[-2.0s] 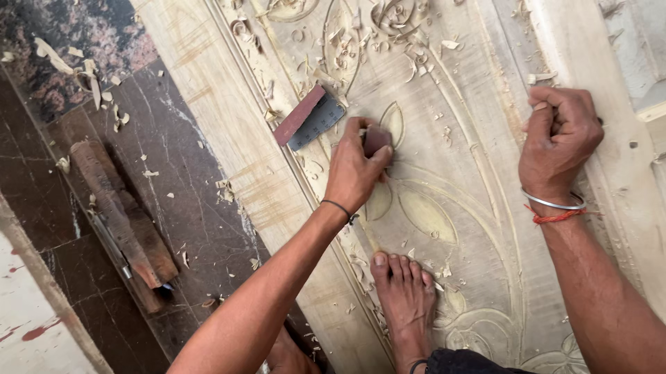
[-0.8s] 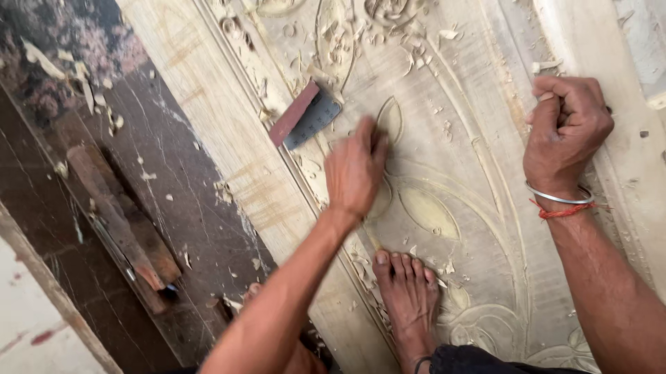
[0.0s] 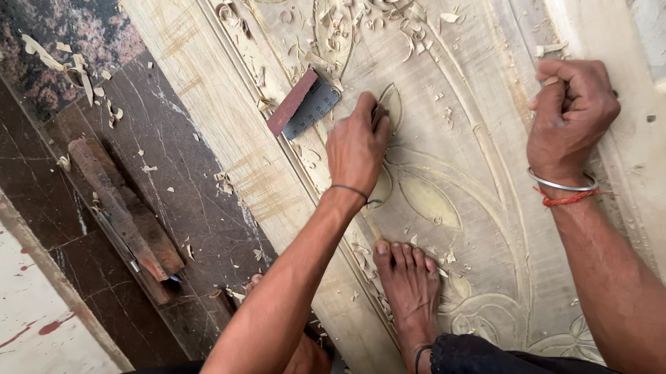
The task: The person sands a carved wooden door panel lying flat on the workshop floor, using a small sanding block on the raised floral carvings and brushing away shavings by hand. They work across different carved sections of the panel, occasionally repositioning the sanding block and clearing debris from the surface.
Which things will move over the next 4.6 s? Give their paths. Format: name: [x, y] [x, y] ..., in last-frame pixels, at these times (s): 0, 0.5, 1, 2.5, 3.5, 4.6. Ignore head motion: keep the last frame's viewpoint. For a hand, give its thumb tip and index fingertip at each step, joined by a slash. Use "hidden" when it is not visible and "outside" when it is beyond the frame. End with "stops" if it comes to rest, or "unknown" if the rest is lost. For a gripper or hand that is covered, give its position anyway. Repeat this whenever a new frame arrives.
small folded sandpaper pad: [378, 114] [380, 126] [390, 92] [380, 128] [382, 124] [382, 104]
left hand: [383, 124]/[371, 124] [389, 121]/[378, 118] [391, 105]/[377, 103] [390, 117]/[379, 114] [389, 119]/[380, 123] [391, 112]/[379, 110]

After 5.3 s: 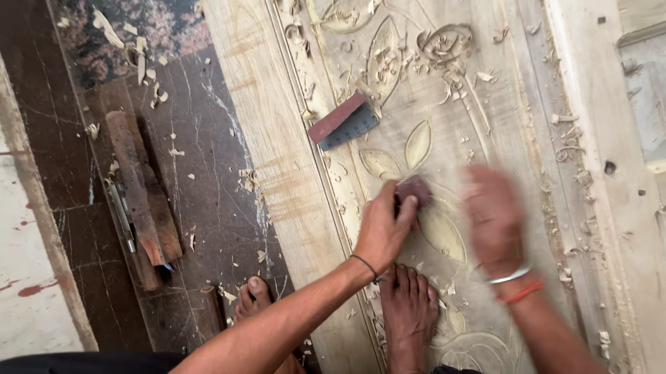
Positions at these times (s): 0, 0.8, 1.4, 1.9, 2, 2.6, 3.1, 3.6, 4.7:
small folded sandpaper pad: [413, 192] [392, 177] [392, 183] [387, 180] [395, 185] [400, 187] [377, 167] [400, 184] [392, 172]
large folded maroon and grey sandpaper sheet: [343, 121] [317, 78] [298, 66] [295, 56] [298, 55] [285, 48] stops
left hand: [411, 195]/[403, 196] [319, 147]/[329, 114] [337, 128]/[335, 89] [332, 131]/[333, 87] [329, 129]/[332, 86] [320, 124]/[312, 77] [311, 123]/[309, 76] [314, 126]/[309, 76] [318, 133]/[312, 72]
right hand: [464, 190]/[467, 173] [396, 184]/[389, 171] [401, 184]/[390, 169] [395, 183]/[385, 167] [399, 183]/[388, 169] [407, 186]/[392, 170] [398, 186]/[388, 169] [402, 182]/[389, 169] [410, 184]/[392, 167]

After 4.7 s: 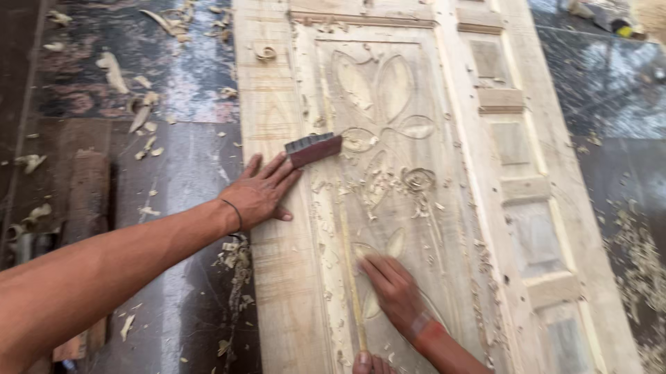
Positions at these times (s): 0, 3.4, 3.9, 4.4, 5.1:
small folded sandpaper pad: [362, 265] hidden [388, 254] stops
right hand: [376, 278]/[363, 261] [354, 196]/[358, 194] [377, 254]/[390, 257] [373, 256]/[382, 252] [368, 250]/[379, 248]

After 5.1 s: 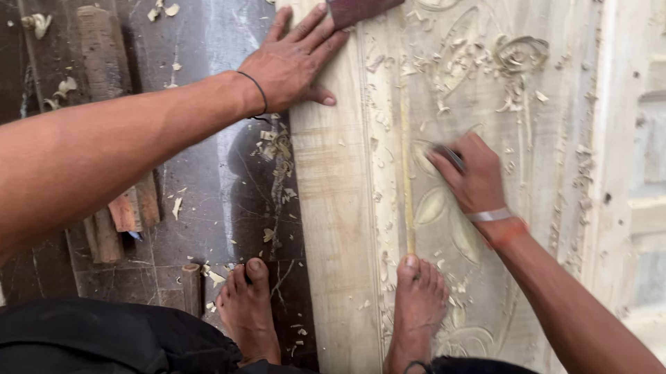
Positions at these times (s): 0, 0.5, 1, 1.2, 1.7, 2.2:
small folded sandpaper pad: [450, 157] [442, 148] [443, 154] [442, 149] [462, 165] [452, 156]
right hand: [427, 151]/[442, 150] [427, 148]/[443, 148] [428, 150]/[441, 148] [431, 154]/[444, 149] [442, 160]/[458, 161] [439, 161]/[456, 161]

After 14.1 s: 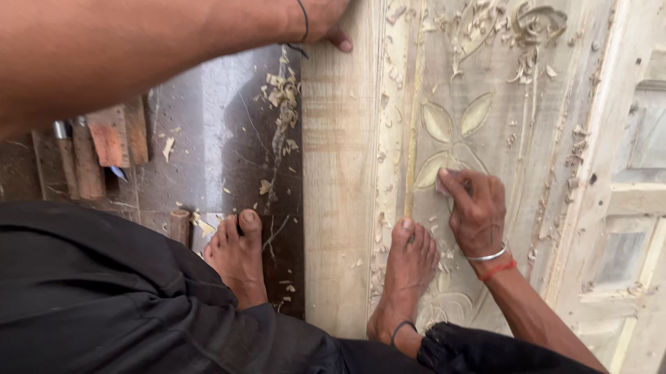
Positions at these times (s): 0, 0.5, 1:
small folded sandpaper pad: [443, 185] [442, 185] [440, 171]
right hand: [441, 199]/[432, 177] [441, 201]/[431, 180] [440, 185]/[431, 165]

